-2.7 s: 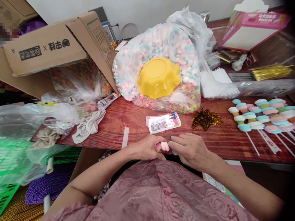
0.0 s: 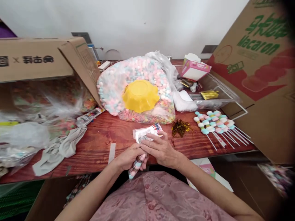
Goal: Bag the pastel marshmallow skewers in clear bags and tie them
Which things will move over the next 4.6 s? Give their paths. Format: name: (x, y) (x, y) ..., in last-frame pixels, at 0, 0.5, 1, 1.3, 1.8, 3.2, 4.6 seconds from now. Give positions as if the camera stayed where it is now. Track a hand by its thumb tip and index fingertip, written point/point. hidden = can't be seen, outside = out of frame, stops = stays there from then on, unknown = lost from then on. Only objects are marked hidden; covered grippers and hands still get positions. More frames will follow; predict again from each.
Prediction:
pastel marshmallow skewer: (137, 165) (143, 161) (148, 156) (151, 158) (149, 159) (141, 172) (132, 157)
clear printed candy bag: (136, 166) (142, 162) (148, 158) (151, 159) (148, 160) (140, 173) (132, 159)
gold twist tie: hidden hidden hidden (163, 145) (161, 145) (156, 164) hidden
left hand: (149, 152)/(143, 159) (148, 161)/(149, 166) (158, 142)/(156, 149) (163, 145)/(162, 151) (158, 146)/(156, 153) (157, 170)/(154, 173) (134, 144)/(136, 134)
right hand: (151, 151)/(142, 149) (154, 154)/(156, 160) (171, 139)/(170, 142) (166, 146)/(164, 150) (166, 148)/(165, 151) (164, 168)/(158, 172) (139, 152)/(139, 155)

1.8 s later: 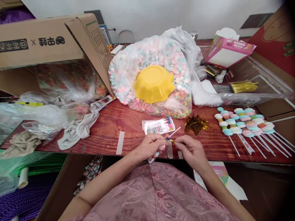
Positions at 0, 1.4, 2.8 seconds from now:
pastel marshmallow skewer: (157, 152) (148, 164) (139, 148)
clear printed candy bag: (156, 153) (146, 165) (139, 150)
gold twist tie: (171, 140) (164, 160) hidden
left hand: (168, 141)/(164, 147) (164, 166)/(161, 168) (141, 136)/(145, 126)
right hand: (177, 144)/(175, 147) (172, 165)/(165, 168) (147, 144)/(146, 147)

